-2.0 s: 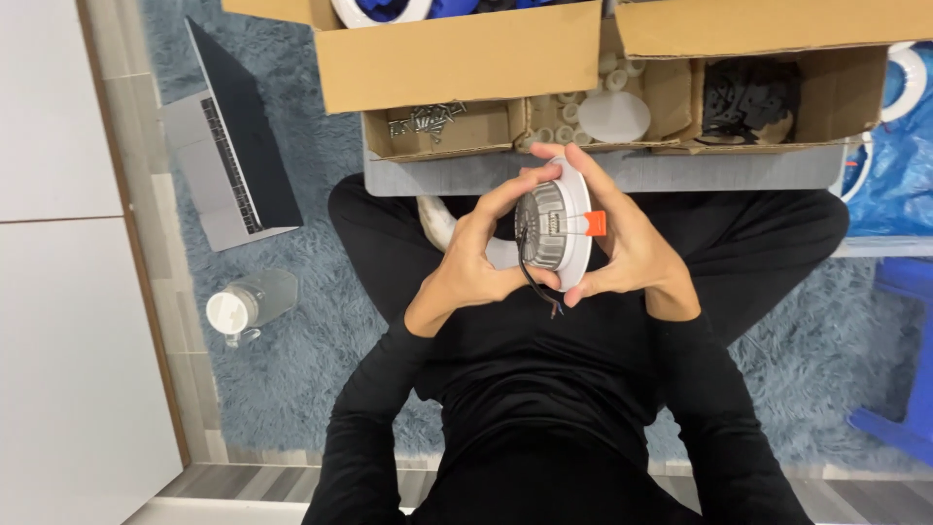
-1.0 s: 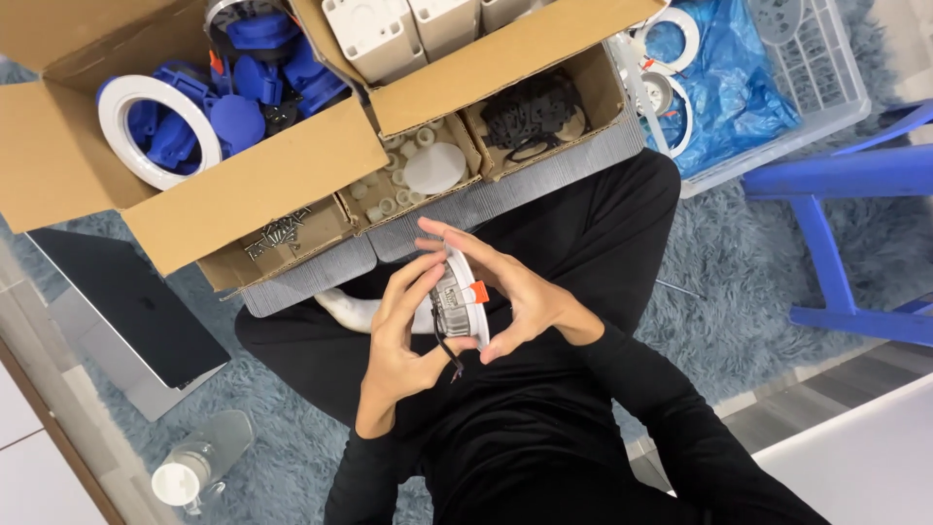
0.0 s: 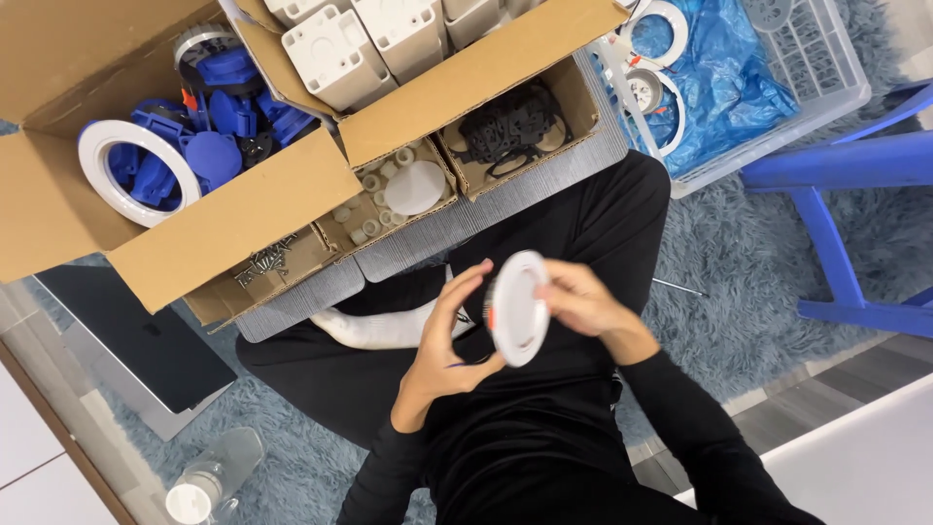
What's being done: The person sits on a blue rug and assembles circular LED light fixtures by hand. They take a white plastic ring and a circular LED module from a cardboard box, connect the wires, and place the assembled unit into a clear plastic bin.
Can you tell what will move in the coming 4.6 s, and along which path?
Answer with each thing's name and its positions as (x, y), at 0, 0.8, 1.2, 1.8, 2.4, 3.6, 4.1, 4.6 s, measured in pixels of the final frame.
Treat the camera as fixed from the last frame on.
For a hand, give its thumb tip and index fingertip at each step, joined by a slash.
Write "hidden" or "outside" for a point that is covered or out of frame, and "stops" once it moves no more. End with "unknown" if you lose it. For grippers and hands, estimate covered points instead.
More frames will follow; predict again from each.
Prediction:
white LED downlight with orange clips: (518, 308) outside outside outside stops
white plastic ring: (138, 174) (138, 174) (138, 174) (138, 174) (138, 174) (229, 199) (279, 216) (285, 215)
left hand: (517, 352)/(486, 279) (430, 306)/(428, 303) (430, 301)/(429, 301) (429, 304)/(427, 304) (236, 259)/(246, 241) (205, 247)/(211, 234) (290, 274)/(294, 265) (385, 317)/(392, 312)
right hand: (541, 290)/(522, 270) outside outside (691, 55)/(715, 34) (647, 131)/(642, 123) (635, 143)/(632, 139) (619, 171)/(638, 147) (454, 259)/(434, 227)

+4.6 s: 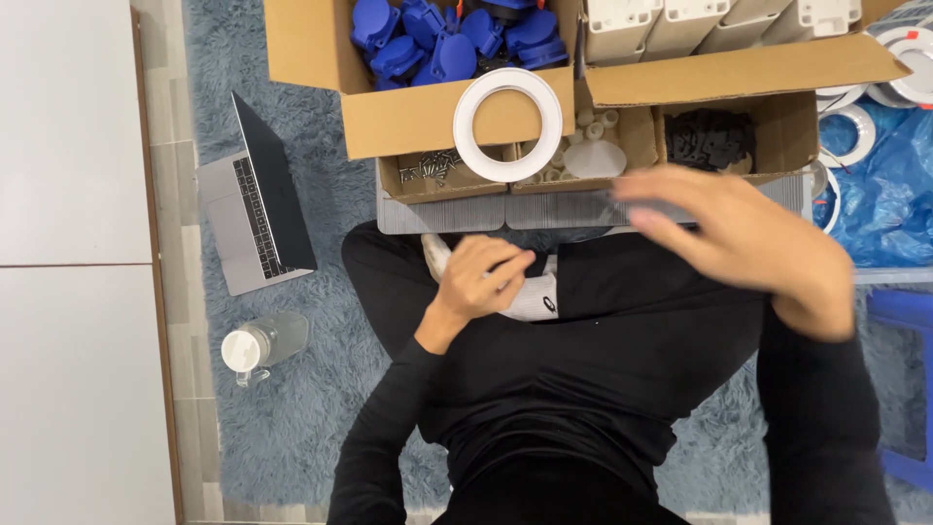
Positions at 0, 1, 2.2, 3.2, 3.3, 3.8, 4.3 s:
white round diffuser disc: (595, 159) hidden (545, 274) (506, 123) (506, 123) (510, 126) (511, 135)
left hand: (516, 258)/(528, 255) (506, 254)/(506, 256) (565, 296)/(560, 261) (526, 155)/(497, 105) (527, 154)/(497, 104) (524, 166)/(504, 108) (524, 176)/(509, 144)
right hand: (638, 220)/(617, 192) (564, 160)/(582, 164) (569, 268)/(570, 255) (556, 268)/(543, 260) stops

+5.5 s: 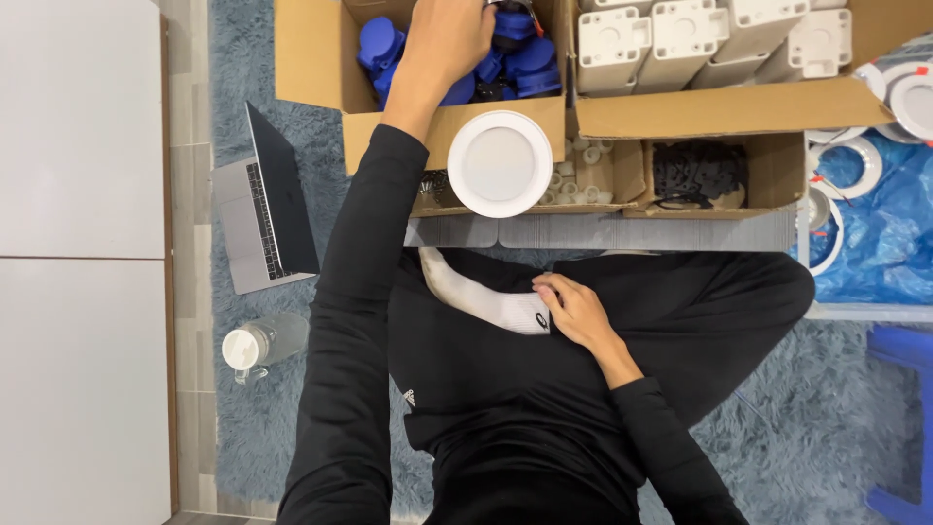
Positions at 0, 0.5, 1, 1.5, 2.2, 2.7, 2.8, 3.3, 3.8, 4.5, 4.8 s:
grey finned LED module: (510, 15) (495, 2) (515, 139) (540, 257) (510, 177) (506, 166) (504, 164) (507, 164) stops
left hand: (487, 4)/(477, 2) (468, 4)/outside (501, 157)/(497, 153) (531, 281)/(540, 275) (489, 197)/(486, 139) (487, 188)/(483, 139) (485, 187)/(482, 139) (488, 188)/(484, 141) (489, 191)/(485, 141) (514, 213)/(521, 139) (519, 202)/(531, 143)
right hand: (542, 287)/(534, 282) (542, 288)/(533, 283) (583, 279)/(566, 271) (591, 260)/(579, 223) (557, 172)/(545, 148) (535, 170)/(537, 141) (532, 172)/(534, 144) stops

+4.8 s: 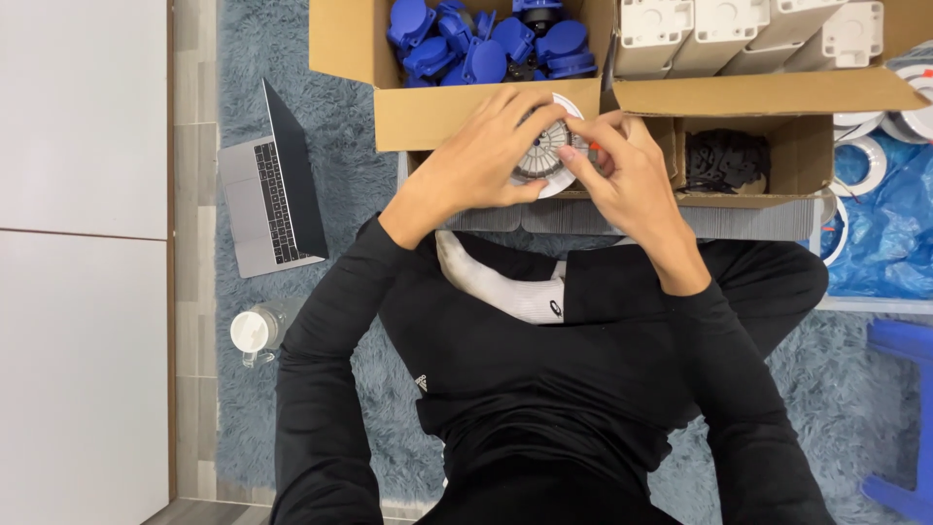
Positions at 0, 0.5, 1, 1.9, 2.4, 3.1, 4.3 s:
white plastic ring: (542, 144) (555, 180) (570, 250) (587, 255) (595, 265) (593, 265) (633, 316)
grey finned LED module: (542, 147) (536, 184) (546, 252) (561, 255) (572, 266) (576, 269) hidden
left hand: (550, 181)/(568, 119) (556, 225)/(554, 146) (564, 294)/(561, 215) (566, 287)/(567, 211) (581, 282)/(588, 227) (593, 293)/(591, 235) (626, 338)/(628, 273)
right hand: (565, 153)/(565, 127) (583, 261)/(627, 136) (548, 333)/(604, 177) (571, 324)/(611, 197) (603, 315)/(604, 196) (617, 299)/(593, 202) (665, 310)/(657, 285)

